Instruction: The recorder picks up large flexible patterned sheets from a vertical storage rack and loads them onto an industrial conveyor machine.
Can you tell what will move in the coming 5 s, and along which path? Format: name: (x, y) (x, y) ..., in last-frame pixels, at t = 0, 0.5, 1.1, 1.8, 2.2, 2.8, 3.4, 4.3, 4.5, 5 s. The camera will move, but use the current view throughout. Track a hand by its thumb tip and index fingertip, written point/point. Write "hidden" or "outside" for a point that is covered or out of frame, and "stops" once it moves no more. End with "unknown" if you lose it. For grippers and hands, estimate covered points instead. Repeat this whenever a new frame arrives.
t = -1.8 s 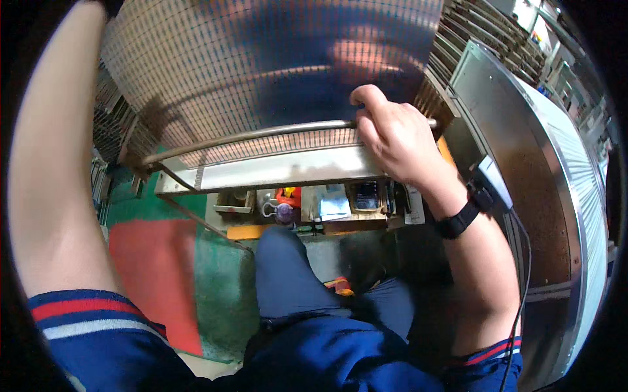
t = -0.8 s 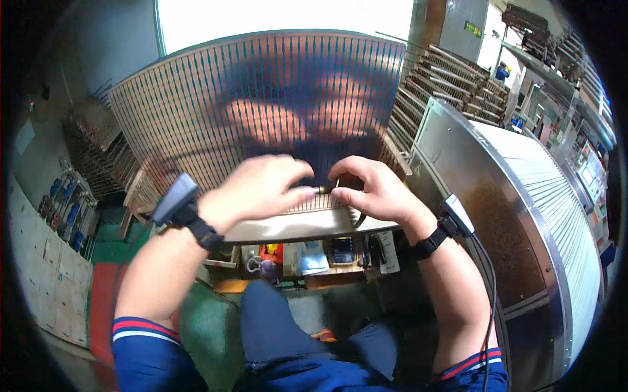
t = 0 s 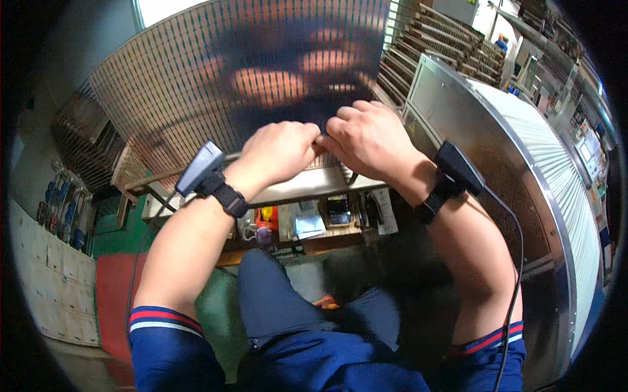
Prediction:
left hand: (317, 147)/(306, 142) (263, 136)/(259, 144) (264, 139)/(272, 135) (257, 130)/(260, 133) (266, 132)/(267, 133) (262, 132)/(259, 137) (264, 131)/(258, 135) (263, 130)/(261, 129) stops
right hand: (327, 142)/(345, 138) (523, 109)/(511, 93) (537, 155)/(536, 149) (532, 154)/(534, 156) (538, 158)/(539, 159) (536, 158)/(536, 158) (541, 156)/(540, 152) stops

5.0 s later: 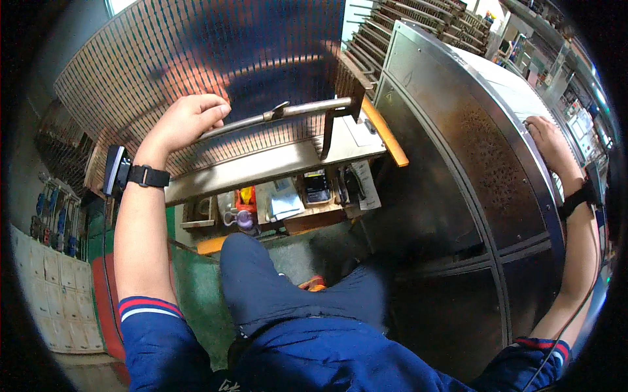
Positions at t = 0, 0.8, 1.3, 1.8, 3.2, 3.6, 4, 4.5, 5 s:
copper grid-patterned flexible sheet: hidden hidden hidden hidden outside (178, 38) (189, 58) (198, 50) (190, 41)
left hand: (226, 111)/(224, 112) (216, 110)/(216, 115) (210, 108)/(209, 115) (210, 103)/(208, 114) unknown
right hand: (534, 126)/(531, 121) (599, 155)/(606, 145) unknown

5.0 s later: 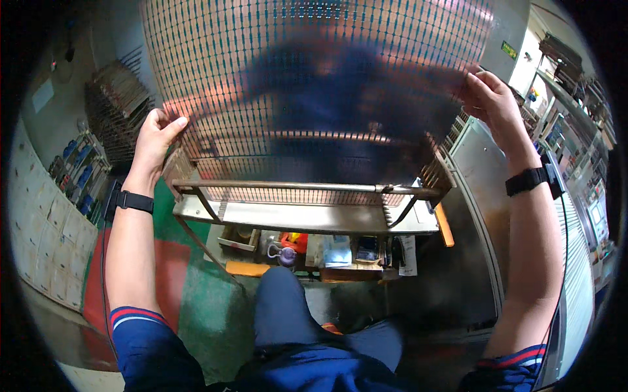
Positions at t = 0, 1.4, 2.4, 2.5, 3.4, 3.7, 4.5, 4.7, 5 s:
copper grid-patterned flexible sheet: (314, 83) (312, 78) (326, 114) (322, 116) (314, 111) stops
sliding metal rack clamp: (386, 188) (394, 189) (399, 187) (394, 187) (386, 187) (387, 192) (394, 190) stops
left hand: (182, 119)/(177, 114) (178, 112)/(169, 113) (287, 33)/(296, 7) (288, 56)/(299, 21) (372, 191)/(362, 184) (376, 192)/(362, 185) (370, 193)/(361, 184) (378, 195)/(368, 186) (364, 195)/(361, 185)
right hand: (470, 75)/(464, 79) (376, 183)/(389, 186) (377, 182)/(391, 183) (375, 183)/(390, 181) (386, 192)/(393, 176) (395, 189)/(406, 179) (418, 182)/(427, 180) (518, 178)/(512, 167) (566, 207)/(564, 194)

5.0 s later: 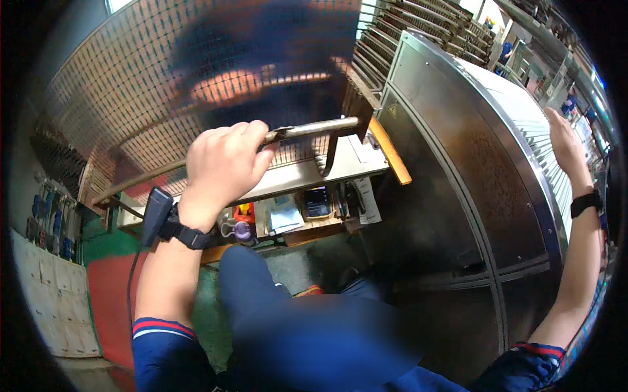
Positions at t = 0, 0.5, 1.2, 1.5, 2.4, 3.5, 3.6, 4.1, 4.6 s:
left hand: (266, 149)/(259, 138) (237, 152)/(228, 123) (240, 143)/(233, 117) (249, 148)/(240, 123) (262, 155)/(252, 132) unknown
right hand: (549, 124)/(544, 109) (511, 126)/(505, 123) (502, 118)/(502, 115) (505, 122)/(504, 121) stops

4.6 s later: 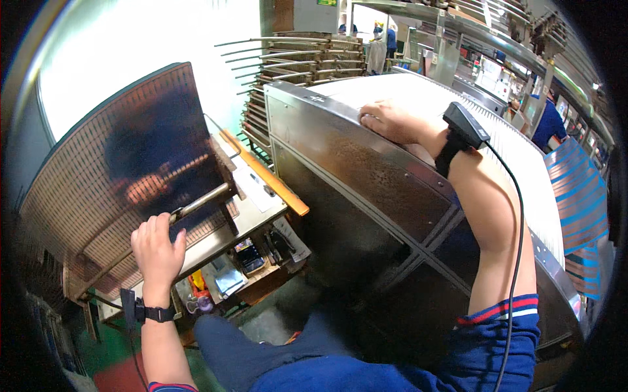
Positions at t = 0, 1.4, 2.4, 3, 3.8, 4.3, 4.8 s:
left hand: (179, 233)/(166, 217) (182, 231)/(168, 216) (154, 259)/(139, 230) (59, 243)/(64, 241) (61, 250)/(62, 239) unknown
right hand: (363, 121)/(364, 117) (371, 118)/(372, 112) (382, 112)/(374, 99) (203, 187)/(187, 167) (178, 217)/(191, 207) (230, 125)/(237, 121) (233, 134)/(237, 130)

